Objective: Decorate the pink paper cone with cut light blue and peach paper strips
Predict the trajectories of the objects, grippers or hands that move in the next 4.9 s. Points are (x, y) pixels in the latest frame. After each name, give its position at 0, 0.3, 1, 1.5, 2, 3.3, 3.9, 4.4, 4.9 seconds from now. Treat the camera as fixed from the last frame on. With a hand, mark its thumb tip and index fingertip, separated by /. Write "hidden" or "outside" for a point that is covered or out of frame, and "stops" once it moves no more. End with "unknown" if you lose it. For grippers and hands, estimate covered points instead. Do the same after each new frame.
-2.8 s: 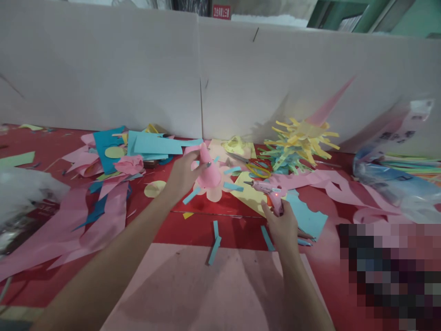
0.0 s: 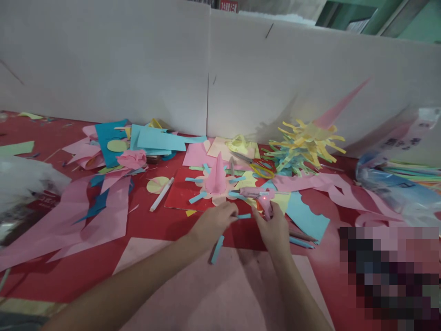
pink hot glue gun: (261, 196) (246, 198) (246, 199) (250, 199) (251, 199) (255, 200) (255, 199) (247, 199) (247, 199)
light blue paper strip: (243, 217) (212, 202) (217, 202) (220, 201) (220, 204) (221, 208) stops
left hand: (234, 218)/(235, 220) (201, 202)/(207, 202) (206, 200)/(213, 199) (214, 212)/(223, 208) (215, 218)/(227, 211) (219, 211)/(220, 206) (220, 211)/(218, 202) (219, 211)/(218, 209) (218, 209)/(218, 208)
right hand: (254, 207)/(265, 202) (247, 210)/(255, 202) (248, 211)/(255, 203) (251, 211)/(259, 204) (251, 211)/(259, 203) (253, 210)/(263, 203) (253, 210)/(263, 203) (249, 211)/(256, 202) (251, 211)/(256, 202)

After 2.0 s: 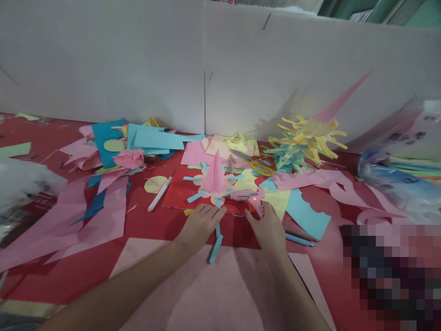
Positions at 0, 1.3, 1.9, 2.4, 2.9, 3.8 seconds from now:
left hand: (213, 217)/(225, 210) (217, 210)/(218, 205) (218, 209)/(217, 201) (217, 210)/(217, 208) (216, 208)/(216, 207) (217, 207)/(219, 202)

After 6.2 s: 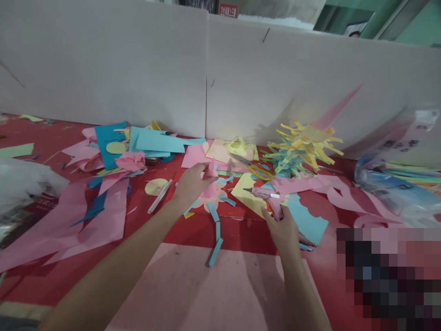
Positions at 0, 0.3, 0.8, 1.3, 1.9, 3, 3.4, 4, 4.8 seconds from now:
pink paper cone with peach flower base: (210, 184) (205, 178) (205, 176) (206, 177) (197, 178) (209, 177) (197, 174) (185, 170) (197, 174)
light blue paper strip: (214, 212) (221, 200) (222, 201) (220, 205) (221, 197) (234, 203) (228, 195) (210, 194) (219, 201)
left hand: (214, 175)/(211, 167) (206, 171)/(205, 161) (206, 167)/(206, 160) (208, 168)/(211, 160) (205, 164)/(195, 157) (207, 168)/(207, 158) (185, 162)/(184, 149) (175, 158)/(175, 140) (194, 161)/(191, 151)
right hand: (264, 207)/(273, 208) (263, 207)/(272, 209) (264, 208)/(271, 212) (264, 208)/(271, 211) (264, 209)/(271, 209) (235, 182)/(231, 190) (242, 181)/(241, 190) (269, 179)/(265, 185) (220, 198)/(221, 211)

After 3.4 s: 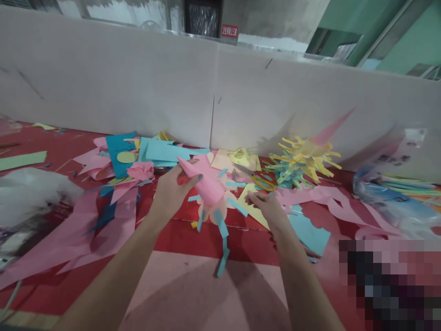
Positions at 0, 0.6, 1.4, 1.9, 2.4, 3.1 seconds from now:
pink paper cone with peach flower base: (207, 186) (196, 182) (207, 185) (211, 186) (215, 194) (215, 193)
pink hot glue gun: (283, 202) (283, 202) (283, 202) (283, 202) (279, 211) (236, 209)
light blue paper strip: (237, 207) (222, 206) (228, 212) (230, 204) (229, 216) (229, 216)
left hand: (199, 175)/(197, 163) (191, 172)/(190, 155) (206, 174)/(203, 164) (213, 176)/(213, 165) (210, 207)/(208, 200) (211, 224)/(210, 223)
right hand: (249, 192)/(247, 201) (274, 192)/(270, 197) (229, 210)/(230, 222) (263, 209)/(262, 211) (275, 215)/(284, 215) (240, 220)/(246, 216)

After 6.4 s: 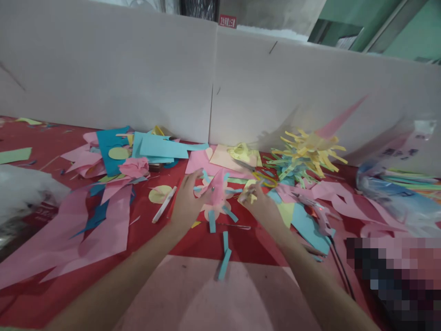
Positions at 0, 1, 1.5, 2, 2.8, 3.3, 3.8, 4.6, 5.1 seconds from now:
pink paper cone with peach flower base: (216, 191) (217, 168) (203, 161) (217, 161) (202, 160) (211, 178) (215, 182) (214, 188) (216, 184)
light blue paper strip: (230, 214) (237, 197) (227, 188) (242, 188) (224, 195) hidden hidden hidden hidden
pale yellow paper sheet: (281, 210) (281, 210) (281, 210) (281, 210) (281, 210) (277, 203) (280, 202) (265, 205) (265, 205)
white marker pen: hidden (253, 207) (254, 205) hidden hidden (340, 195) (318, 193) (293, 197) (276, 200)
left hand: (209, 189)/(204, 172) (220, 153)/(214, 147) (202, 146)/(199, 140) (212, 140)/(208, 135) (200, 142)/(197, 131) (214, 169)/(213, 156) (218, 170)/(217, 154) (217, 196)/(213, 171) (216, 194)/(216, 168)
right hand: (248, 199)/(250, 188) (238, 207)/(247, 205) (242, 203)/(251, 205) unknown

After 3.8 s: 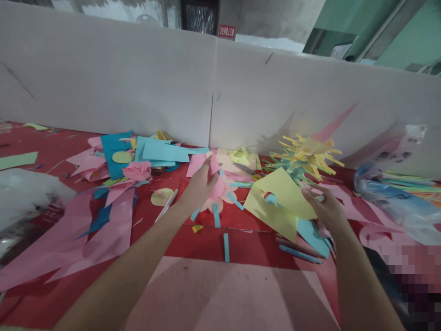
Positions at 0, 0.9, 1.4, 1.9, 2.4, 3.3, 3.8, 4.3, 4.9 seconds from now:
pale yellow paper sheet: (278, 203) (264, 206) stops
white marker pen: (316, 195) (291, 199) (275, 202) (259, 201) (272, 198) (240, 206) (241, 207) stops
left hand: (218, 173)/(218, 157) (218, 198)/(214, 174) (217, 196)/(217, 171) (214, 194)/(214, 173) unknown

